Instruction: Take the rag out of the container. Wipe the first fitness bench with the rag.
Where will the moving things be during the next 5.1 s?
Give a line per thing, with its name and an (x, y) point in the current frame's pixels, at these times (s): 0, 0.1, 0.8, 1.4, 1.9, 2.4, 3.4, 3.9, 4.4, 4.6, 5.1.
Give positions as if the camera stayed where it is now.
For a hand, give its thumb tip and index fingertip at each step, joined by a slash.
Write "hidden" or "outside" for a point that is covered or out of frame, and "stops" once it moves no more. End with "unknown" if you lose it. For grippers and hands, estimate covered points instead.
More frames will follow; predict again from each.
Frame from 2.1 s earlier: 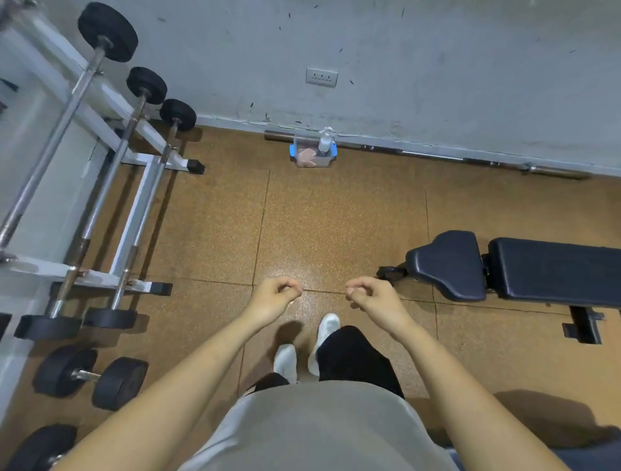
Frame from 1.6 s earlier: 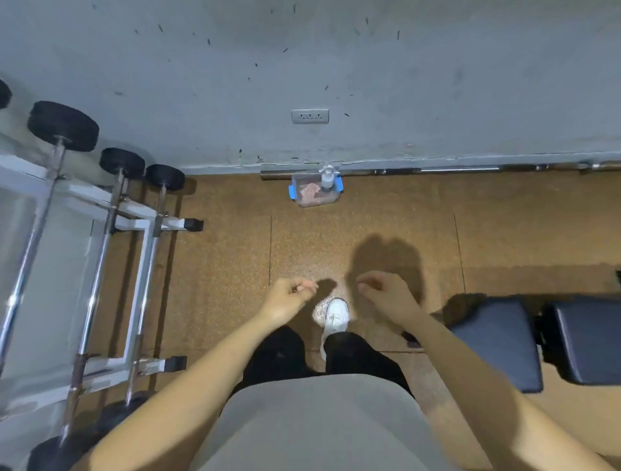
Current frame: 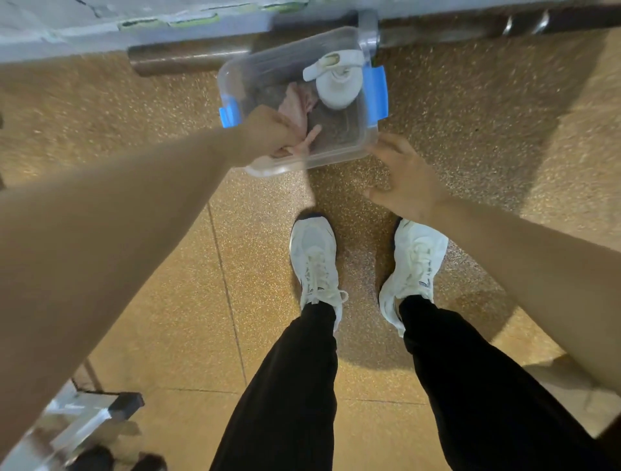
pink striped rag: (299, 118) (308, 128) (389, 288) outside outside outside outside outside outside outside outside
left hand: (303, 148)/(304, 139) (297, 153)/(304, 138) (369, 391)/(396, 346) unknown
right hand: (365, 192)/(366, 141) (361, 189)/(366, 139) (473, 390)/(528, 421) unknown

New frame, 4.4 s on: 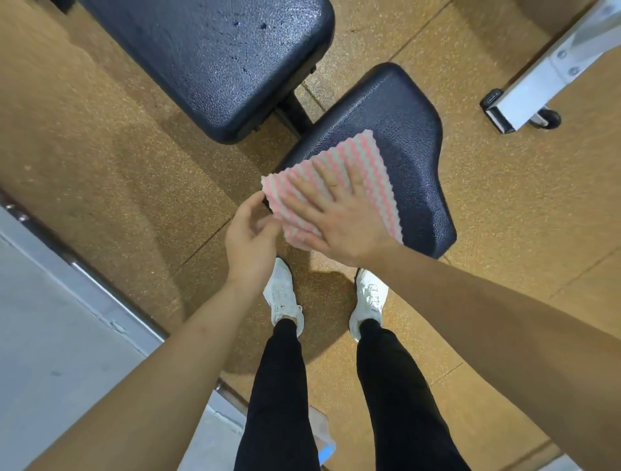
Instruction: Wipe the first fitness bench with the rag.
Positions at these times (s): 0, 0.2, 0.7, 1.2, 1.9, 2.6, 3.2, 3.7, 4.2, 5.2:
pink striped rag: (335, 192) (357, 166) (398, 167) (412, 219) (424, 179) (429, 201) (391, 97) (347, 99) (310, 152) (298, 202)
left hand: (276, 217)/(264, 193) (287, 215)/(265, 189) (307, 222)/(265, 185) (310, 223)/(268, 187) (341, 192)/(332, 145) (437, 182)/(440, 174) (352, 81)/(364, 44) (265, 85)/(264, 36) (252, 99)/(259, 46) (224, 154)/(232, 101)
right hand: (298, 233)/(288, 191) (316, 195)/(315, 143) (364, 180)/(389, 128) (402, 223)/(443, 188) (429, 183)/(458, 161) (429, 198)/(431, 190) (388, 92)/(395, 80) (334, 107)/(342, 101) (264, 188)/(267, 164) (281, 255)/(303, 225)

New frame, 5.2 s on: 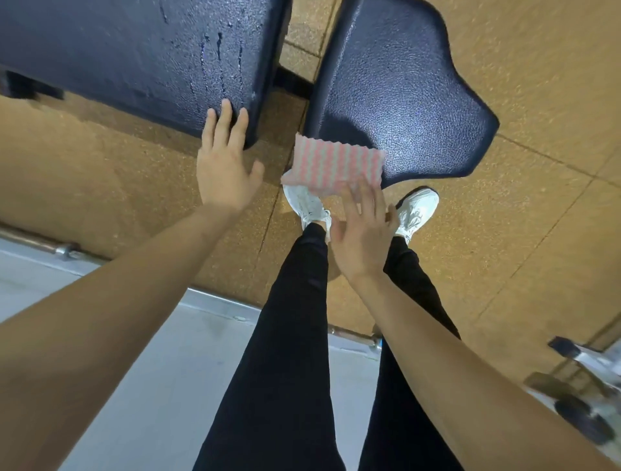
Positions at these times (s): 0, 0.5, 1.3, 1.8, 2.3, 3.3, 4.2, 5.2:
pink striped rag: (333, 167) (342, 172) (413, 174) (463, 158) (443, 92) (328, 134) (221, 158) (186, 75)
left hand: (255, 160)/(238, 112) (253, 164)/(239, 111) (303, 148)/(239, 114) (366, 183)/(340, 111) (365, 182)/(337, 112) (226, 148)/(206, 111) (202, 131)/(208, 123) (90, 105)/(64, 62)
right hand: (339, 218)/(346, 185) (350, 170)/(344, 176) (449, 146)/(433, 163) (449, 169)/(483, 154) (436, 72)/(450, 46) (300, 189)/(302, 190) (232, 138)/(217, 130) (157, 108)/(177, 63)

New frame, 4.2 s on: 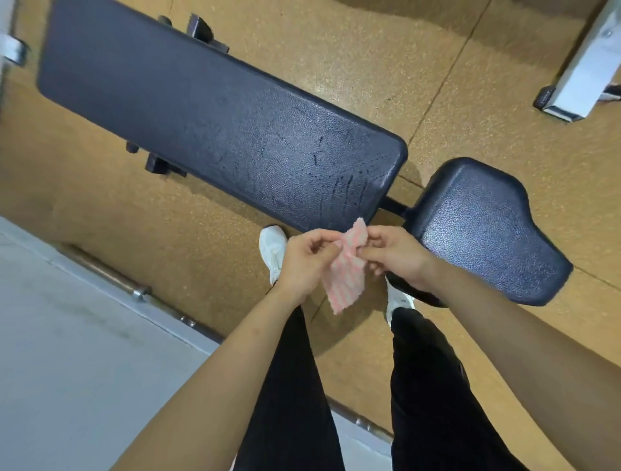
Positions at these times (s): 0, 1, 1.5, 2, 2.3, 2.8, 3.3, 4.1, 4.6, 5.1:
pink striped rag: (346, 267) (318, 196) (343, 135) (301, 189) (289, 141) (274, 131) (272, 159) (206, 143) (191, 91) (168, 108)
left hand: (337, 246)/(342, 241) (243, 207)/(235, 177) (244, 209)/(235, 177) (230, 210)/(231, 175) (212, 172)/(193, 142) (202, 156)/(172, 126) (199, 158)/(173, 128) (134, 128)/(111, 104) (130, 128)/(113, 104) (96, 117)/(101, 111)
right hand: (357, 254)/(349, 247) (290, 215)/(312, 186) (326, 144)/(346, 113) (275, 233)/(273, 201) (266, 165)/(264, 131) (251, 157)/(257, 122) (248, 188)/(251, 156) (186, 179)/(183, 149) (171, 109)/(176, 79) (149, 134)/(154, 106)

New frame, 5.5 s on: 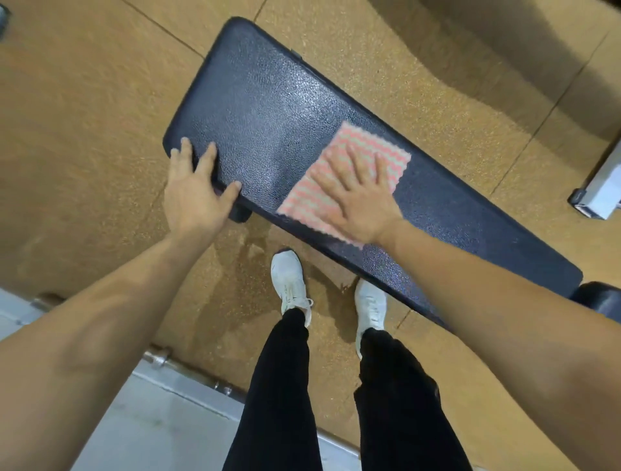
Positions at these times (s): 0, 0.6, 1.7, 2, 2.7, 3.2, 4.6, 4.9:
pink striped rag: (344, 183) (298, 170) (245, 125) (248, 120) (188, 108) (199, 123) (336, 109) (372, 139)
left hand: (237, 182)/(209, 145) (231, 184)/(210, 146) (171, 157)/(157, 127) (163, 156)/(164, 127) (128, 161)/(127, 144) (186, 123)/(177, 104) (345, 91)/(343, 85) (381, 126)/(382, 114)
right hand: (320, 206)/(317, 169) (270, 212)/(264, 175) (211, 170)/(205, 123) (222, 157)/(213, 115) (170, 178)/(143, 130) (185, 101)/(194, 85) (356, 120)/(357, 110) (400, 147)/(399, 145)

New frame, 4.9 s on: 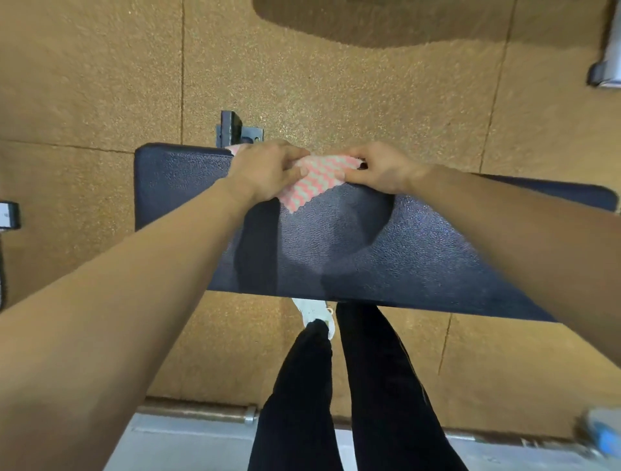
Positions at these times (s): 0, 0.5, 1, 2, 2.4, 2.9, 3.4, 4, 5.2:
pink striped rag: (309, 179) (384, 189) (479, 198) (591, 219) (597, 244) (582, 291) (548, 302) (552, 308) (380, 292)
left hand: (307, 166)/(307, 149) (383, 181)/(381, 156) (476, 189)/(469, 165) (593, 206)/(610, 181) (610, 254)/(594, 248) (566, 337)/(586, 325) (512, 356)/(540, 326) (545, 319)/(532, 325) (352, 285)/(352, 290)
right hand: (337, 174)/(339, 166) (422, 174)/(424, 179) (526, 183)/(514, 182) (620, 237)/(600, 244) (602, 297)/(585, 295) (575, 342)/(574, 327) (564, 322)/(552, 315) (563, 318)/(559, 323) (410, 307)/(399, 305)

